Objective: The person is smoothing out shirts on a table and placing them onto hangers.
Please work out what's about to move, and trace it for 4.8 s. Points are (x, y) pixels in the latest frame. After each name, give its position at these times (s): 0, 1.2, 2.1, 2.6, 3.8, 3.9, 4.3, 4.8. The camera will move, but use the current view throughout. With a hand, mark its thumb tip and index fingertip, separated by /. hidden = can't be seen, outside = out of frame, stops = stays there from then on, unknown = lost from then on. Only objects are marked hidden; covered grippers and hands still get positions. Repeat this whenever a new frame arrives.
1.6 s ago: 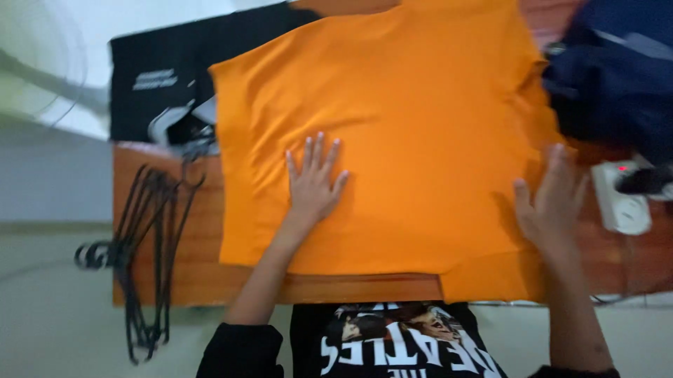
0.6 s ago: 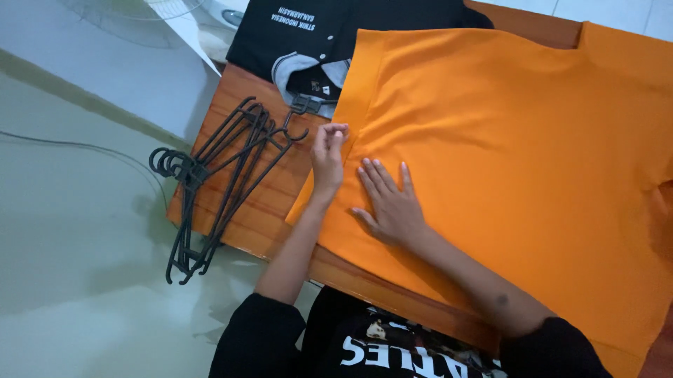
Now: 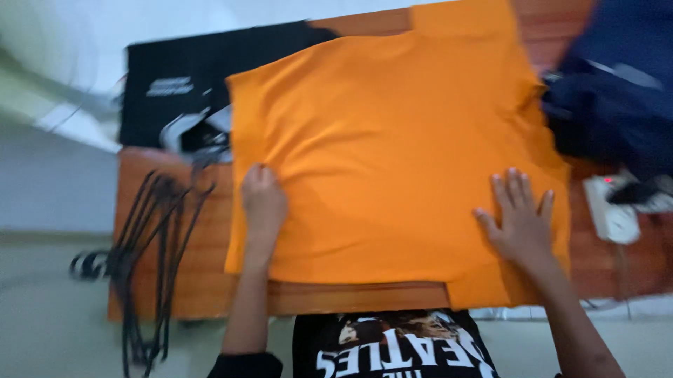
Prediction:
orange shirt: (402, 160) (394, 165) (415, 162) (409, 164) (393, 163) (390, 160) (381, 157) (397, 167)
left hand: (271, 179)/(268, 170) (484, 197)/(476, 157) (291, 94)/(287, 105) (283, 94)/(279, 100) (346, 182)/(332, 151) (345, 182)/(333, 150) (347, 189)/(329, 153) (343, 188)/(316, 151)
right hand: (474, 212)/(493, 175) (533, 206)/(566, 182) (346, 233)/(344, 214) (272, 326)/(268, 344) (345, 185)/(348, 147) (344, 186)/(346, 146) (343, 187)/(343, 148) (350, 188)/(352, 150)

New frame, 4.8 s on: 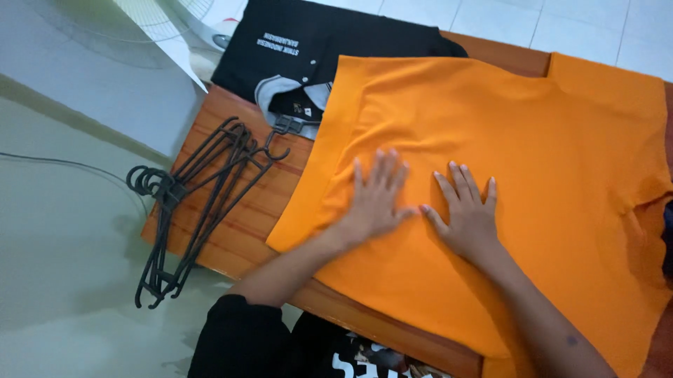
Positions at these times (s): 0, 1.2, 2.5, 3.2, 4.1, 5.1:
left hand: (414, 206)/(402, 161) (425, 253)/(426, 200) (425, 247)/(424, 193) (430, 258)/(433, 207) (412, 213)/(408, 167) (427, 249)/(419, 200)

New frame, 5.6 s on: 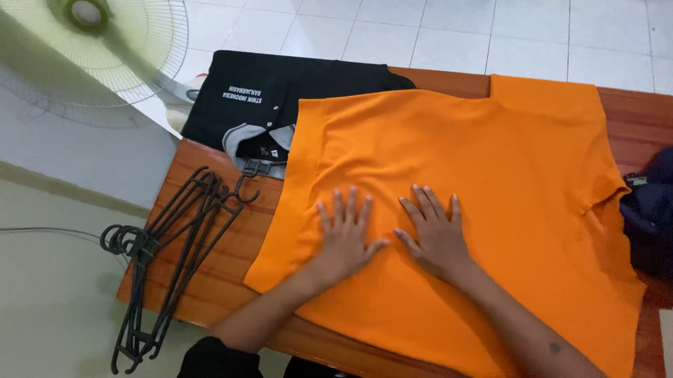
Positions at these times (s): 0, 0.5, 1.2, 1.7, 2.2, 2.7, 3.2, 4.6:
orange shirt: (447, 226) (448, 232) (445, 235) (444, 235) (439, 238) (445, 232) (448, 229) (451, 226)
left hand: (388, 241)/(369, 198) (381, 233)/(374, 192) (383, 236)/(369, 195) (377, 233)/(373, 194) (404, 275)/(399, 231) (376, 227)/(359, 187) (380, 231)/(360, 190) (391, 258)/(377, 218)

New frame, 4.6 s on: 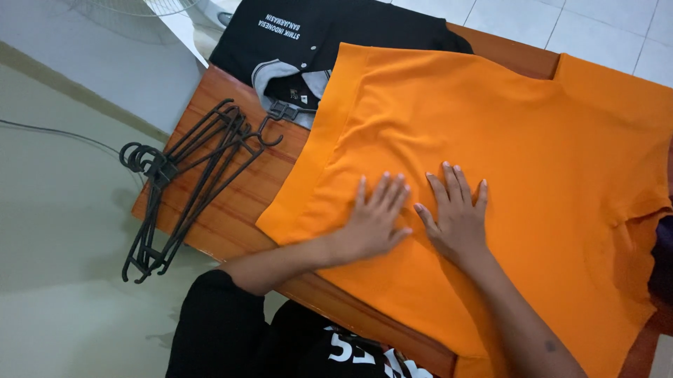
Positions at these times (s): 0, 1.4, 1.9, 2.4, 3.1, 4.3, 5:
left hand: (407, 228)/(402, 184) (421, 264)/(426, 213) (400, 209)/(382, 156) (409, 224)/(409, 177) (413, 258)/(421, 210) (404, 203)/(386, 155) (404, 195)/(385, 148)

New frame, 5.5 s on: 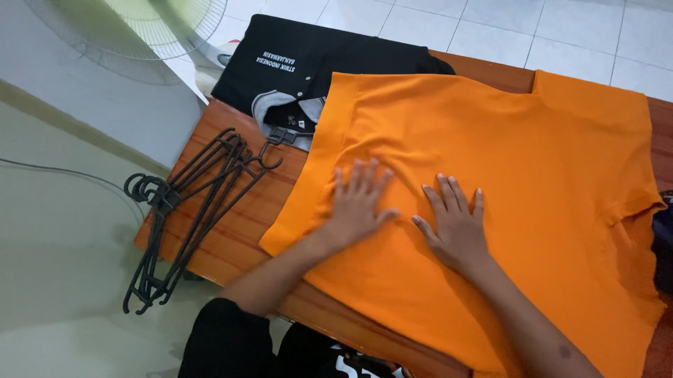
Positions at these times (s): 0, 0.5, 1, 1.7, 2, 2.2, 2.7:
left hand: (401, 219)/(396, 177) (420, 258)/(419, 210) (390, 198)/(371, 158) (397, 208)/(384, 165) (424, 276)/(428, 232) (400, 215)/(400, 176) (414, 252)/(418, 211)

